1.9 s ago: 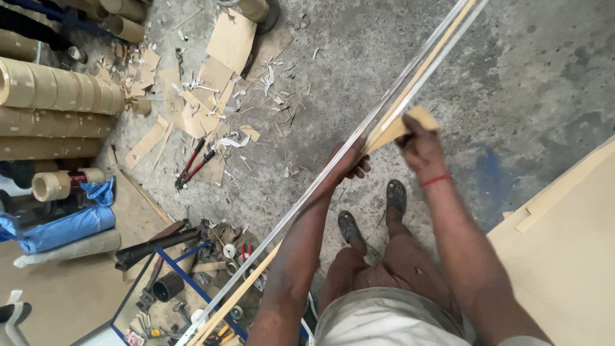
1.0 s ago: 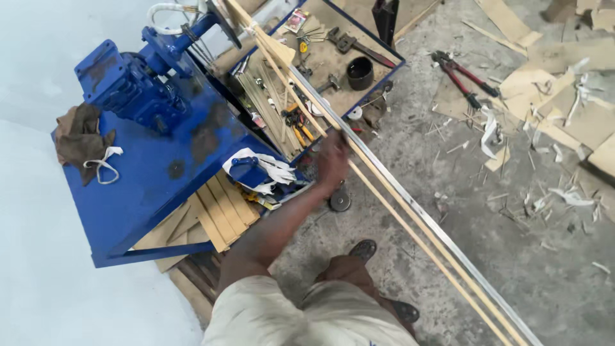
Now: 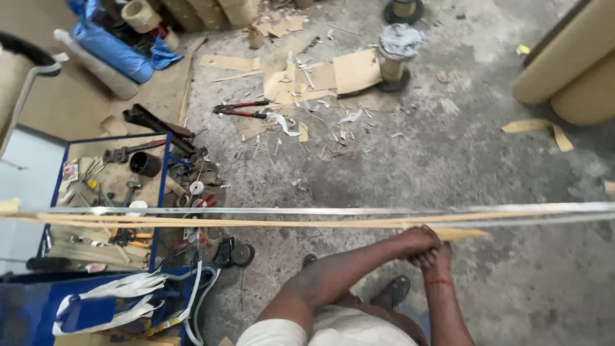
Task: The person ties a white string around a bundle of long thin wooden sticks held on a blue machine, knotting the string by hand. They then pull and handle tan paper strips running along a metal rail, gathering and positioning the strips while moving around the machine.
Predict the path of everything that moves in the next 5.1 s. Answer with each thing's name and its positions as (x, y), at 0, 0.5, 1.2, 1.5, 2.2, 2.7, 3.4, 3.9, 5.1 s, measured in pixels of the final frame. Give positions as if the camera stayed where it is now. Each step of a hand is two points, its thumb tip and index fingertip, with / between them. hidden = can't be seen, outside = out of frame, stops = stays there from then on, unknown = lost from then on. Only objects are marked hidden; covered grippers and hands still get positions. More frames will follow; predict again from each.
short tan paper strip: (454, 234) (446, 211) (444, 243) (454, 226) (444, 236) hidden hidden hidden hidden
bundle of long thin silver and tan strips: (336, 217) (398, 226) (409, 231) (420, 233) (448, 223) (595, 206) outside outside outside
left hand: (442, 238)/(439, 241) (425, 231)/(423, 235) (433, 238)/(422, 251) (441, 228)/(436, 231) (437, 221)/(429, 227) (535, 222)/(532, 207) outside outside outside
right hand: (434, 223)/(426, 216) (483, 220)/(482, 222) (453, 232)/(448, 231) (466, 238)/(469, 236) (451, 223)/(448, 218) outside outside outside outside

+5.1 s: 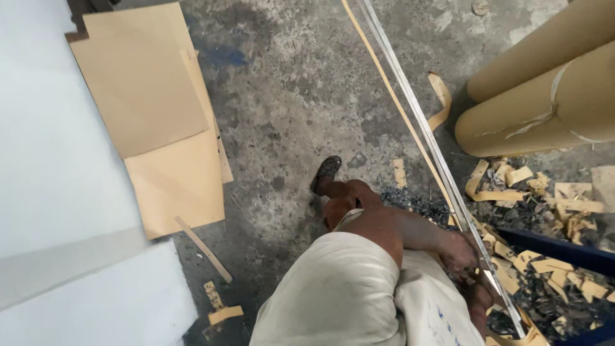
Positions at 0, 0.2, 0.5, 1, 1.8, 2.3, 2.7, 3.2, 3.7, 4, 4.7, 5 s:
long tan paper strip: (530, 337) (530, 337) (530, 337) (530, 337) (530, 337) (530, 337) (530, 337) (530, 337) (530, 337) (530, 337) outside (472, 293)
bundle of long thin silver and tan strips: (437, 168) (439, 168) (437, 172) (420, 141) (397, 106) (360, 99) (376, 119) (413, 133) (401, 130) (407, 164) stops
left hand: (462, 281)/(499, 273) (465, 266)/(503, 264) (456, 250)/(479, 245) (399, 82)/(398, 61) (354, 37)/(340, 22) (359, 31)/(353, 2) (348, 42)/(345, 34) (413, 96)/(410, 100) (406, 100)/(410, 98) (409, 249)/(411, 247) (452, 317)/(451, 312) (440, 254)/(449, 254)
right hand: (491, 256)/(473, 259) (488, 254)/(471, 255) (479, 259)/(463, 260) (477, 246)/(453, 248) (422, 219)/(425, 225) (429, 178)/(428, 184) (423, 191)/(416, 195) (483, 251)/(470, 247) (462, 258)/(445, 254) (418, 314)/(408, 313) outside/(470, 335) (438, 303)/(469, 311)

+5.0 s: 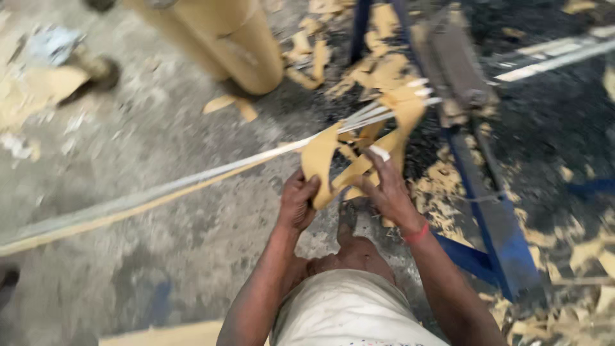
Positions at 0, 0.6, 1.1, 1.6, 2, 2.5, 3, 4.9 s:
long tan paper strip: (332, 168) outside (33, 328) outside outside outside outside outside
bundle of long thin silver and tan strips: (226, 173) (226, 173) (226, 173) (104, 225) (80, 258) (87, 262) (74, 253) (97, 253)
left hand: (316, 173)/(319, 160) outside (60, 308)/(68, 302) outside outside outside outside outside
right hand: (355, 185)/(364, 157) (287, 246)/(284, 239) (35, 319)/(48, 312) outside outside outside/(8, 265) outside/(1, 260) outside/(2, 246)

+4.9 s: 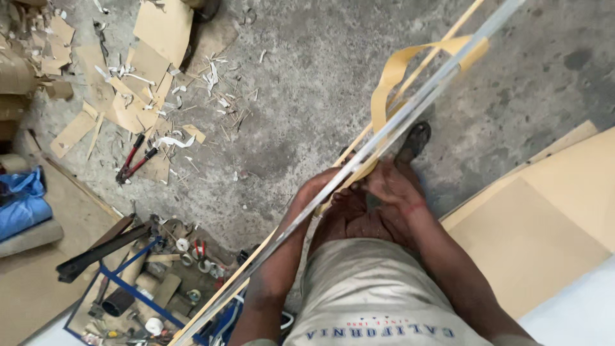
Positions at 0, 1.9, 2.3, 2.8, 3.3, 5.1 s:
long tan paper strip: (392, 82) (491, 26) (529, 45) (563, 37) outside outside
bundle of long thin silver and tan strips: (341, 173) (371, 142) (404, 98) (433, 76) (435, 82) (444, 69)
left hand: (361, 168)/(365, 179) (400, 115)/(396, 125) (397, 102)/(392, 104) (413, 113)/(417, 88) (419, 98)/(419, 115) (451, 58)/(446, 58)

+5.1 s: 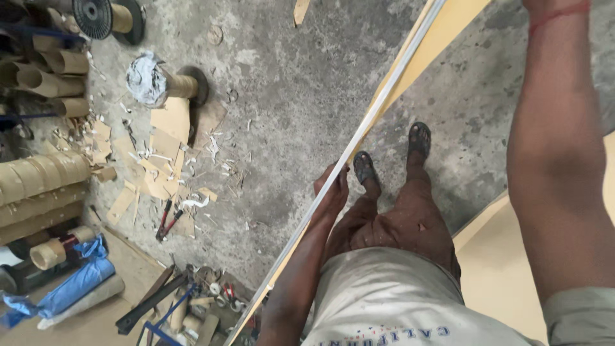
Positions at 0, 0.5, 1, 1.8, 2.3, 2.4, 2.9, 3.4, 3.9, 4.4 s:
long tan paper strip: (428, 48) (407, 105) (380, 59) (451, 20) outside outside outside outside outside outside
bundle of long thin silver and tan strips: (336, 173) (342, 162) (345, 151) (374, 106) (393, 80) (387, 94) (400, 71) (401, 63) (408, 51) (431, 13)
left hand: (344, 160)/(343, 158) (353, 157)/(361, 161) (363, 140)/(366, 150) (383, 89)/(379, 91) (405, 69)/(395, 70) (400, 65)/(390, 65) (408, 47)/(402, 49) (426, 32)/(433, 56) (446, 2)/(448, 23) outside

